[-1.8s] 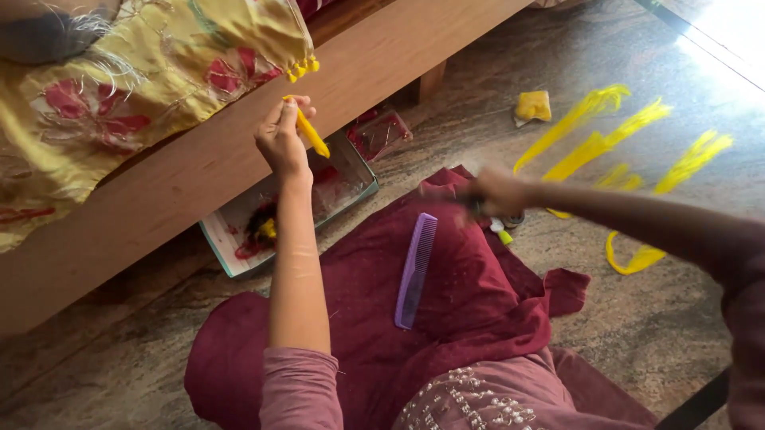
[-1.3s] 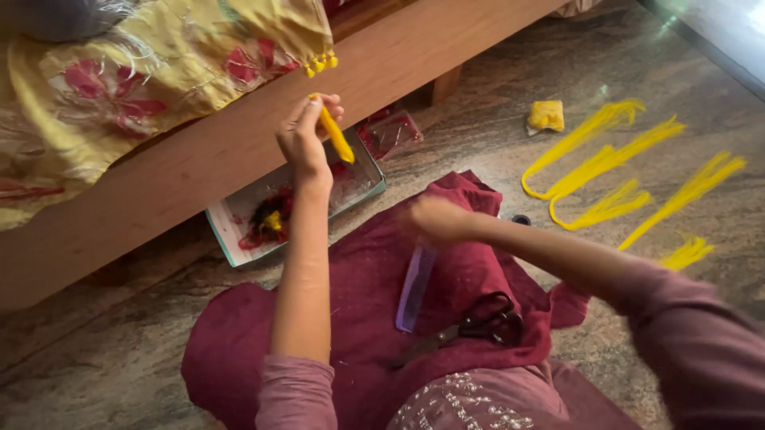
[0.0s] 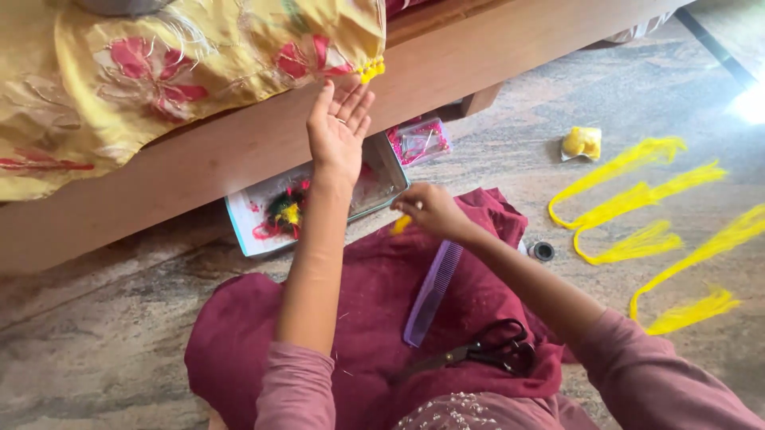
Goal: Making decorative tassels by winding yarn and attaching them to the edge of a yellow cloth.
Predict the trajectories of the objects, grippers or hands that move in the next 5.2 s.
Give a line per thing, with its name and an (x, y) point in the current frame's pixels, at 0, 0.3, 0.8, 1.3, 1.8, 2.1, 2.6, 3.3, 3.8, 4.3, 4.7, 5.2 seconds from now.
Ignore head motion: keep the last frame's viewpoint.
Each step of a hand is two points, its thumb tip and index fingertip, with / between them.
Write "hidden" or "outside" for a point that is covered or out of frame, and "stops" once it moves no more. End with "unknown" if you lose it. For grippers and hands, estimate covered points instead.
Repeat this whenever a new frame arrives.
yellow thread bunch on a needle: (402, 223) (416, 195) (404, 139) (397, 118) (407, 112) (403, 113) (402, 117) (413, 112) (420, 111) (421, 102) (410, 108) (421, 103)
left hand: (330, 85)/(352, 76) (346, 84)/(355, 76) (360, 78)/(356, 74) (348, 77)/(352, 78) (366, 76)/(369, 77) (359, 71)/(372, 64) (365, 73)/(378, 72) (325, 57)/(369, 63) (375, 78)/(384, 79) (329, 58)/(367, 63) (328, 59)/(361, 64) (360, 76)/(373, 73)
right hand: (398, 207)/(394, 207) (397, 158)/(392, 159) (397, 83)/(395, 68) (389, 58)/(389, 47) (396, 63)/(392, 63) (393, 63)/(387, 64) (391, 68)/(388, 70) (402, 70)/(400, 71) (402, 67)/(401, 69) (409, 69)/(403, 56) (400, 78)/(391, 63) (411, 64)/(406, 55)

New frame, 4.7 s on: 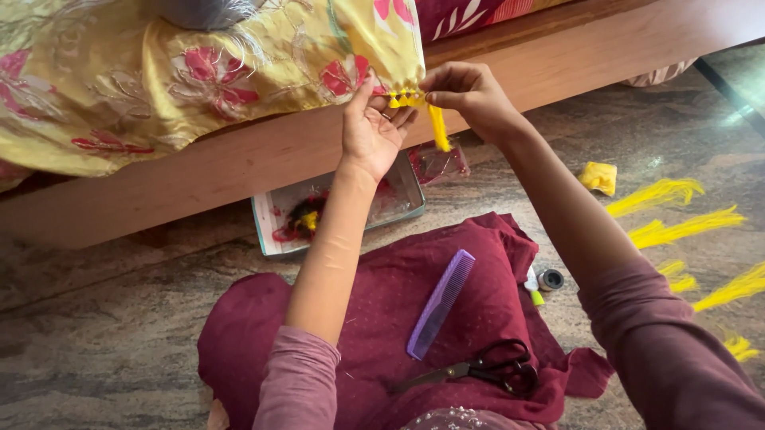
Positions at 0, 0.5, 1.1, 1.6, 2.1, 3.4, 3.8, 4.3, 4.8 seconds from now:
black-handled scissors: (476, 370) (476, 370) (476, 370) (476, 370) (476, 370) (517, 289) (497, 174) (488, 169) (494, 173)
yellow thread bunch on a needle: (439, 127) (450, 123) (407, 151) (436, 167) hidden (403, 263) stops
left hand: (367, 77)/(396, 83) (394, 94)/(405, 92) (392, 103)/(396, 104) (366, 93)/(383, 79) (336, 98)/(381, 74) (362, 78)/(383, 74) (367, 80)/(388, 72) stops
right hand: (430, 98)/(423, 84) (442, 86)/(439, 78) (412, 92)/(404, 93) (422, 137)/(421, 136) (425, 183)/(415, 173) (526, 309)/(519, 296) (516, 207)/(532, 209) (503, 200)/(516, 204) (510, 205)/(527, 207)

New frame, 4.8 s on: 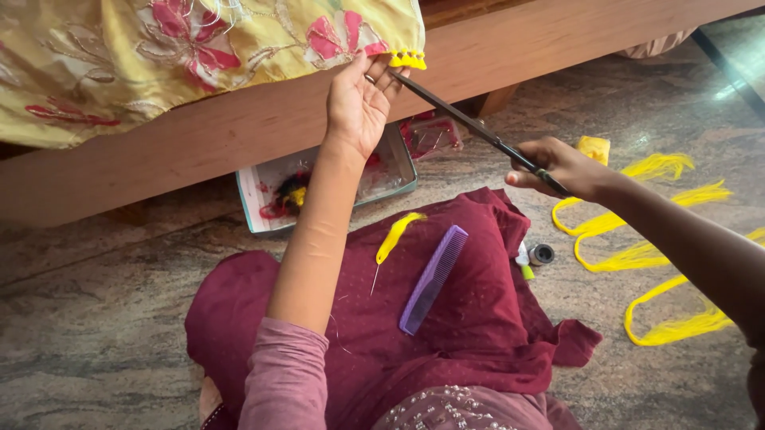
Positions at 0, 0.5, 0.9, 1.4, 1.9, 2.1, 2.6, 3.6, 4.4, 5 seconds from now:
black-handled scissors: (493, 141) (494, 136) (488, 130) (505, 262) (463, 374) (451, 352) stops
yellow thread bunch on a needle: (393, 236) (393, 236) (393, 236) (393, 236) (393, 236) (393, 236) (393, 236) (405, 197) (389, 127) (385, 142)
left hand: (360, 50)/(382, 41) (362, 49)/(384, 40) (362, 49)/(386, 40) (339, 105)/(370, 100) (356, 261)/(377, 253) (356, 272)/(378, 262) (342, 277)/(358, 264) (357, 216)/(357, 213) (354, 63)/(364, 56) (366, 61)/(368, 66)
right hand: (508, 180)/(526, 182) (507, 177)/(523, 176) (501, 171)/(518, 173) (502, 289)/(509, 277) (491, 369)/(491, 358) (424, 310)/(410, 302) (391, 303)/(385, 298) (427, 166)/(424, 163) (389, 97)/(386, 94) (386, 106)/(383, 103)

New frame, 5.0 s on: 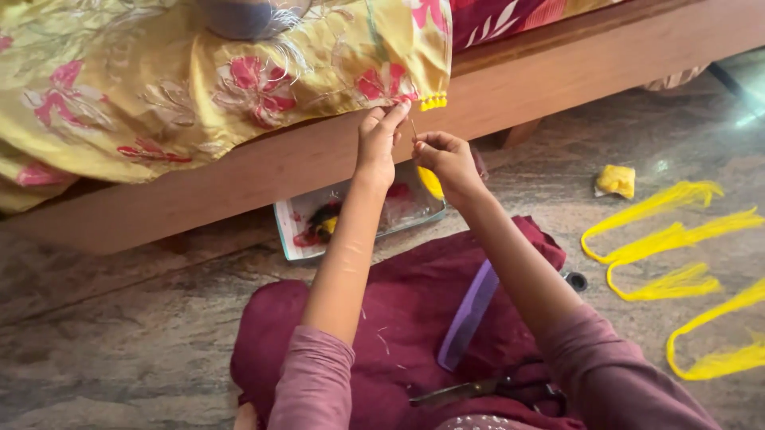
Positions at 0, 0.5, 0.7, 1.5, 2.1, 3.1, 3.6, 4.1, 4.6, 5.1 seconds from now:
yellow thread bunch on a needle: (429, 182) (436, 167) (438, 159) (439, 164) (441, 159) (439, 159) (429, 176) (430, 157) (427, 160) (437, 159)
left hand: (404, 104)/(404, 108) (407, 105)/(409, 113) (407, 107)/(410, 117) (410, 107)/(416, 107) (409, 104)/(414, 106) (410, 103)/(415, 105) (410, 100)/(418, 107) (415, 108)/(421, 106) (415, 104)/(423, 110) (426, 103)/(403, 88)
right hand: (420, 143)/(417, 140) (423, 127)/(419, 124) (424, 124)/(421, 120) (426, 120)/(423, 117) (426, 121)/(424, 115) (425, 117)/(421, 111) (422, 124)/(419, 122) (441, 107)/(449, 96) (428, 93)/(430, 91) (430, 88)/(431, 86)

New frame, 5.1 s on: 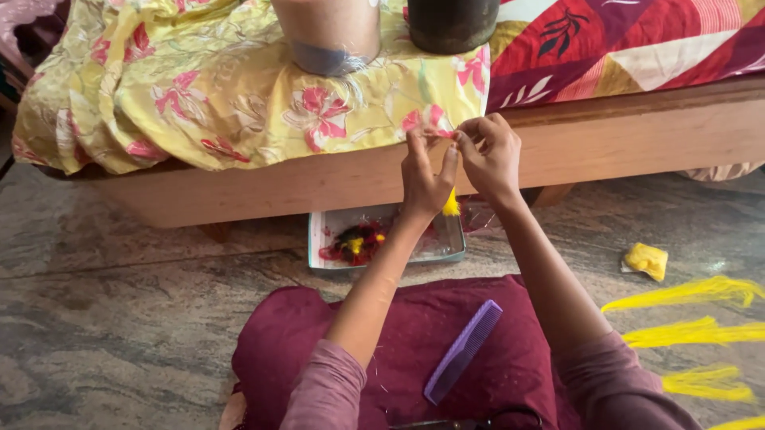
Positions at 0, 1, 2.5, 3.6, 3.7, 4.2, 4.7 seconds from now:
yellow thread bunch on a needle: (451, 197) (452, 176) (455, 178) (459, 194) (454, 192) (458, 205) (452, 205)
left hand: (452, 145)/(434, 129) (436, 140)/(456, 134) (443, 149)/(457, 139) (441, 157)/(424, 147) (437, 151)/(434, 146) (444, 155)/(446, 149) (436, 149)/(441, 154)
right hand: (459, 133)/(460, 131) (467, 112)/(469, 112) (463, 122)/(456, 121) (455, 138)/(450, 138) (456, 140)/(452, 138) (450, 171)/(447, 165) (448, 174)/(446, 164)

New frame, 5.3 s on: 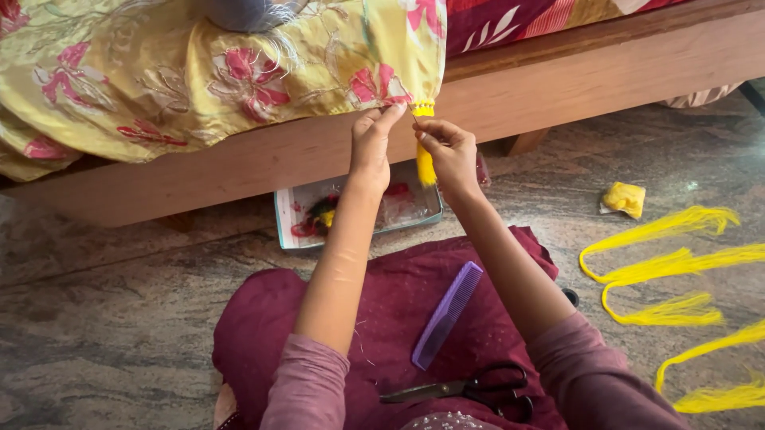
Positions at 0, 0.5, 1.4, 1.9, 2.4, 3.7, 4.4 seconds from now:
yellow thread bunch on a needle: (426, 162) (428, 155) (412, 162) (424, 162) (425, 167) (408, 164) (422, 121)
left hand: (397, 105)/(405, 105) (396, 105)/(403, 106) (399, 106)/(403, 108) (400, 107)/(405, 106) (398, 106)/(402, 111) (396, 106)/(398, 107) (418, 104)/(403, 88)
right hand: (420, 133)/(417, 126) (422, 136)/(418, 128) (408, 129)/(405, 120) (415, 131)/(413, 123) (420, 133)/(418, 126) (406, 125)/(421, 117) (431, 75)/(437, 73)

